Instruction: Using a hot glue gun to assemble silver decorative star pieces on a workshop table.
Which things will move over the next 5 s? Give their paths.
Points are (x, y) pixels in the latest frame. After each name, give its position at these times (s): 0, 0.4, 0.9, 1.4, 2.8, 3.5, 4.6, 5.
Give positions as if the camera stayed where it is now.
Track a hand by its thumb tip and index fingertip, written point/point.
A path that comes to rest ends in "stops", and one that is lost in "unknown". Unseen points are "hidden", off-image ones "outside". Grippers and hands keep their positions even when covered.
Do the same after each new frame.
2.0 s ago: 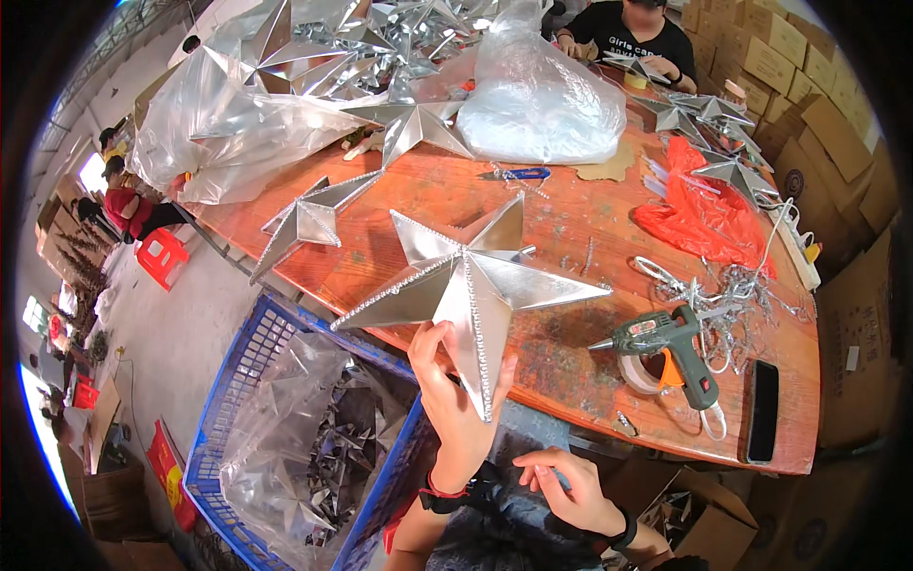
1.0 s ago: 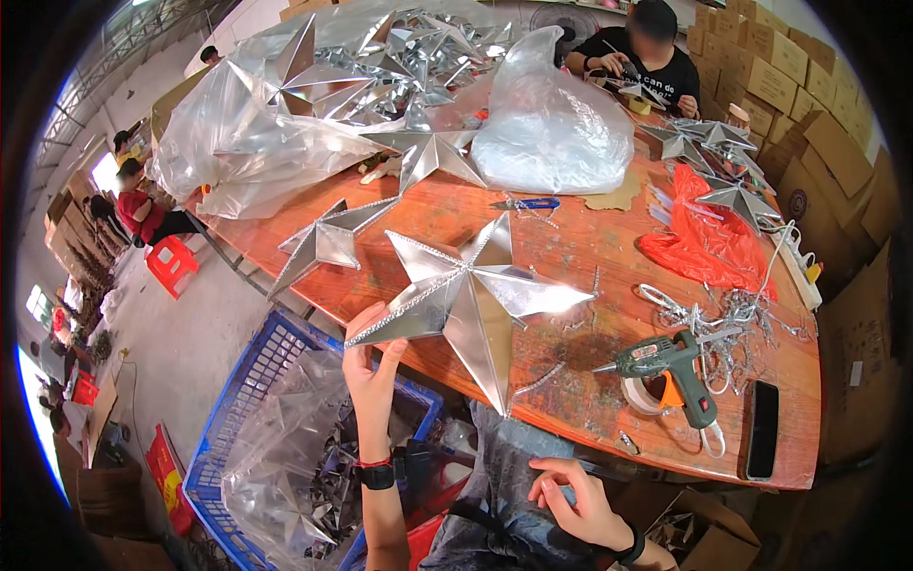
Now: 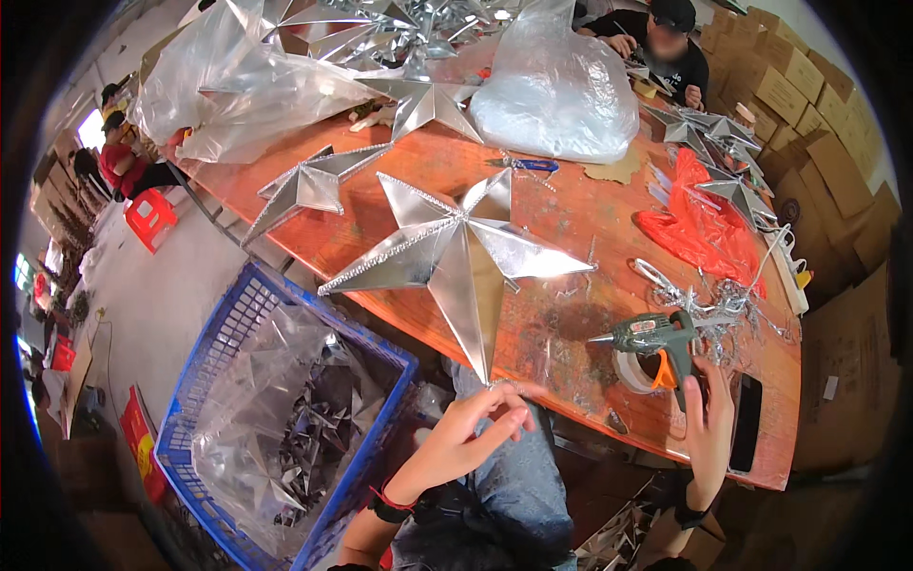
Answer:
dark green hot glue gun: (663, 340) (682, 340) (707, 404) (620, 444) (631, 403) (600, 311) (611, 265) (574, 220)
left hand: (517, 420)/(524, 392) (487, 452)/(487, 442) (499, 424)/(500, 397) (484, 405)/(499, 394) (489, 412)/(500, 397) (491, 417)/(506, 397) (487, 417)/(502, 404) (491, 425)/(506, 422)
right hand: (695, 380)/(698, 365) (698, 379)/(713, 353) (677, 443)/(673, 414) (595, 460)/(615, 430) (598, 439)/(616, 397) (591, 349)/(588, 342) (598, 315)/(598, 300) (568, 263)/(570, 262)

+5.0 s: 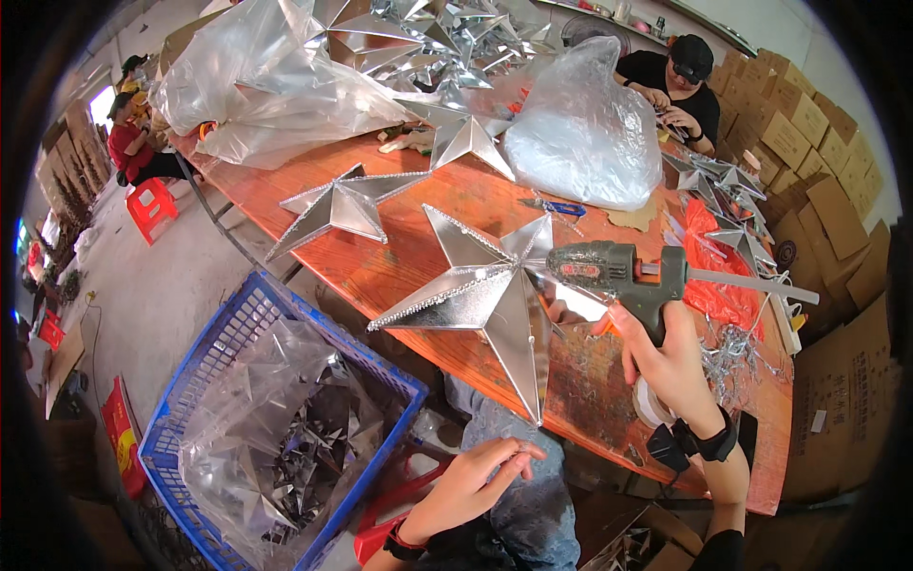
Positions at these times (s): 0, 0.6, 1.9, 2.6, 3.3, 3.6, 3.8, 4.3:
dark green hot glue gun: (622, 276) (618, 272) (620, 287) (624, 298) (699, 363) (684, 383) stops
left hand: (525, 459)/(537, 455) (524, 460)/(535, 459) (524, 462)/(535, 461) (521, 462)/(533, 459) (511, 470)/(522, 469) (514, 480)/(525, 479) (523, 491)/(530, 488) (538, 513)/(538, 513)
right hand: (616, 315)/(614, 312) (615, 304)/(615, 313) (618, 322)/(621, 324) (621, 333)/(624, 332) (707, 379)/(708, 388) (706, 387)/(702, 394) (710, 383)/(705, 396) (711, 406)/(712, 402)

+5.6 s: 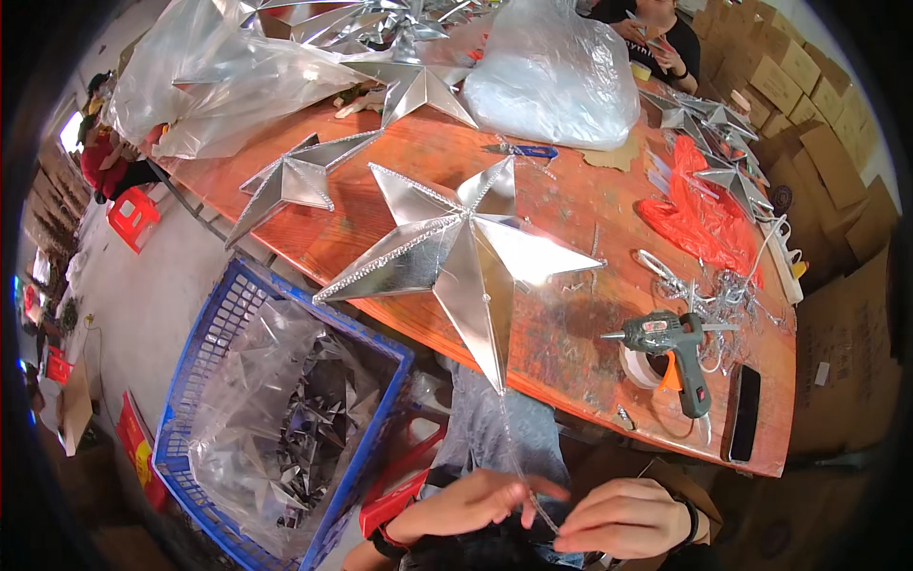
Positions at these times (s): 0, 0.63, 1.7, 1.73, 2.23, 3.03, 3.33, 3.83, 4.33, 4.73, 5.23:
left hand: (520, 477)/(543, 496) (485, 354)/(536, 367) (492, 353)/(521, 380) (493, 354)/(521, 381) (466, 374)/(484, 368) (500, 319)/(502, 271) (499, 316)/(498, 272) (497, 313)/(496, 270) (497, 315)/(498, 269) (499, 315)/(498, 268) (498, 314)/(505, 267)
right hand: (579, 548)/(564, 541) (671, 546)/(667, 536) (495, 214)/(498, 199) (494, 215)/(497, 201) (490, 216)/(495, 205) (489, 213)/(489, 198) (509, 205)/(507, 196) (507, 217)/(501, 214) (507, 216)/(499, 212) (511, 211)/(497, 202) (574, 180)/(575, 164)

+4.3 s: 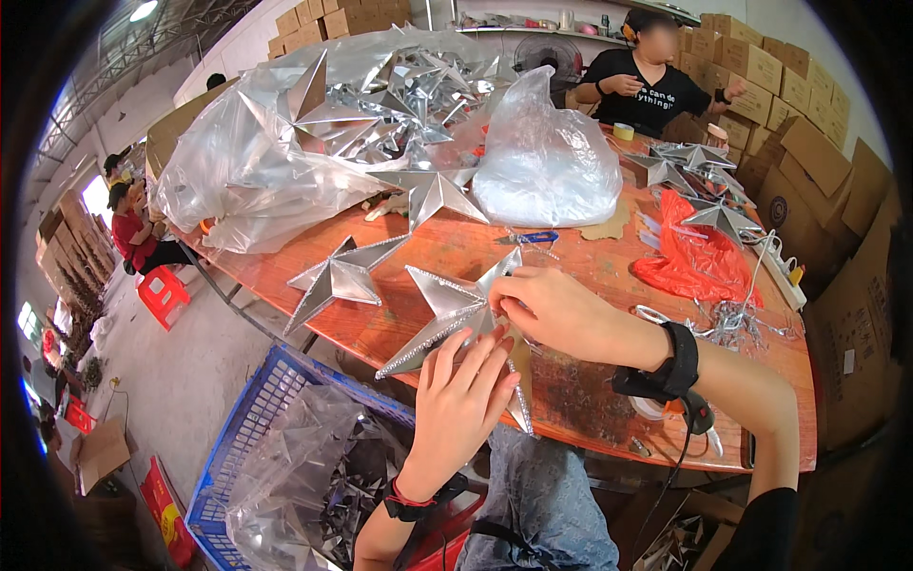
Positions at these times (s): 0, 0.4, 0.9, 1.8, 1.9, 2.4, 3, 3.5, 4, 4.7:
dark green hot glue gun: (690, 403) (690, 403) (690, 403) (690, 403) (690, 403) (690, 403) (690, 403) (666, 377) (696, 366) (703, 411)
left hand: (511, 378)/(507, 344) (512, 377)/(507, 343) (511, 377)/(511, 341) (520, 389)/(471, 372) (500, 388)/(464, 375) (414, 367)/(396, 343) (415, 422)/(421, 411) (528, 457)/(532, 445) (526, 453)/(534, 457) (560, 467)/(578, 482)
right hand: (508, 304)/(503, 301) (511, 300)/(500, 294) (544, 276)/(544, 264) (565, 540)/(565, 536) (558, 546)/(557, 542) (557, 542)/(561, 537) (700, 466)/(702, 467) (673, 402)/(697, 387) (705, 400)/(725, 393) (698, 448)/(741, 388)

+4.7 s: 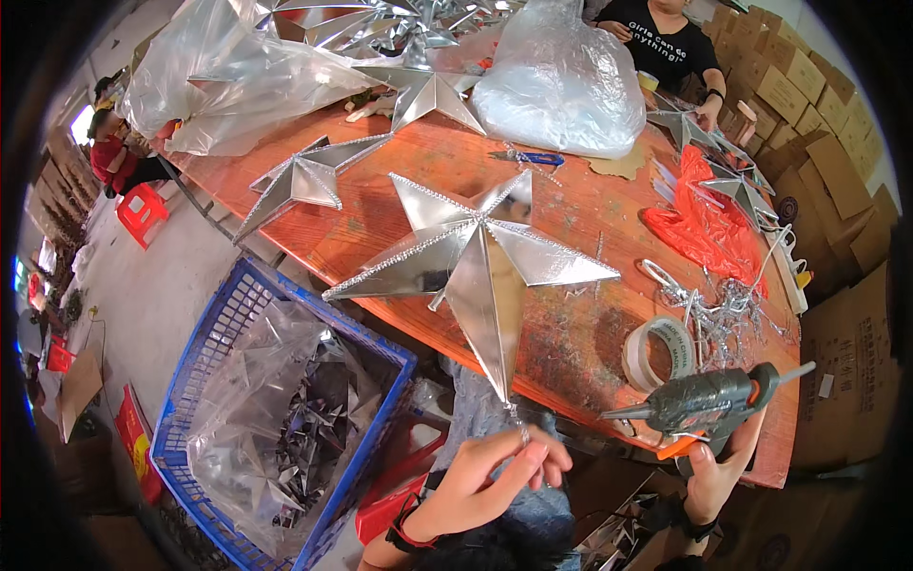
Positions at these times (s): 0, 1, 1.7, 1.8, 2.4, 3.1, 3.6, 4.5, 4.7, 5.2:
dark green hot glue gun: (706, 403) (726, 389) (721, 400) (721, 399) (710, 414) (652, 435) (639, 435) (632, 424) (633, 426) (636, 356)
left hand: (534, 442)/(552, 459) (586, 400)/(608, 392) (550, 423)/(559, 403) (552, 420)/(563, 402) (541, 468)/(559, 441) (506, 431)/(518, 428) (405, 437)/(409, 443) (428, 428)/(439, 418) stops
right hand: (692, 444)/(745, 384) (703, 437)/(749, 400) (693, 445)/(743, 406) (694, 445)/(744, 407) (683, 453)/(728, 406) (622, 478)/(632, 436) (617, 471)/(620, 437) (610, 460)/(608, 444) (610, 462)/(610, 441) (624, 405)/(632, 359)

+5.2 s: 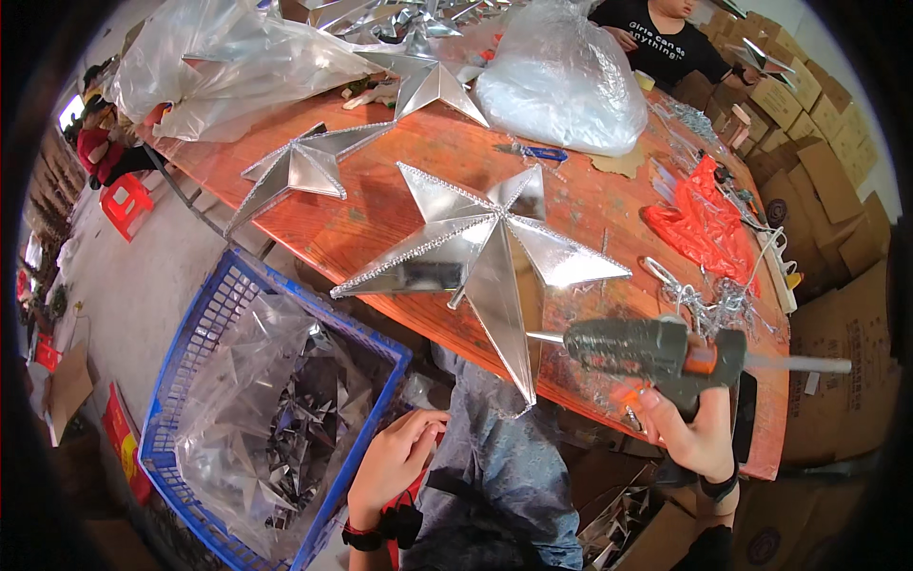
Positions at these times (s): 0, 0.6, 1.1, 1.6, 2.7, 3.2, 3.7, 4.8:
dark green hot glue gun: (656, 354) (649, 311) (649, 314) (645, 234) (623, 220) (622, 225) (622, 234) (716, 334)
left hand: (438, 429)/(445, 419) (428, 428)/(438, 422) (415, 421)/(430, 419) (408, 420)/(425, 417) (402, 417)/(418, 416) (402, 418)/(418, 416) (402, 418)/(418, 415) (506, 438)/(515, 411)
right hand: (639, 401)/(645, 356) (643, 349)/(639, 348) (642, 355)/(635, 352) (640, 283)/(638, 292) (617, 266)/(625, 269) (618, 270)/(629, 275) (622, 275)/(631, 295) (711, 364)/(710, 354)

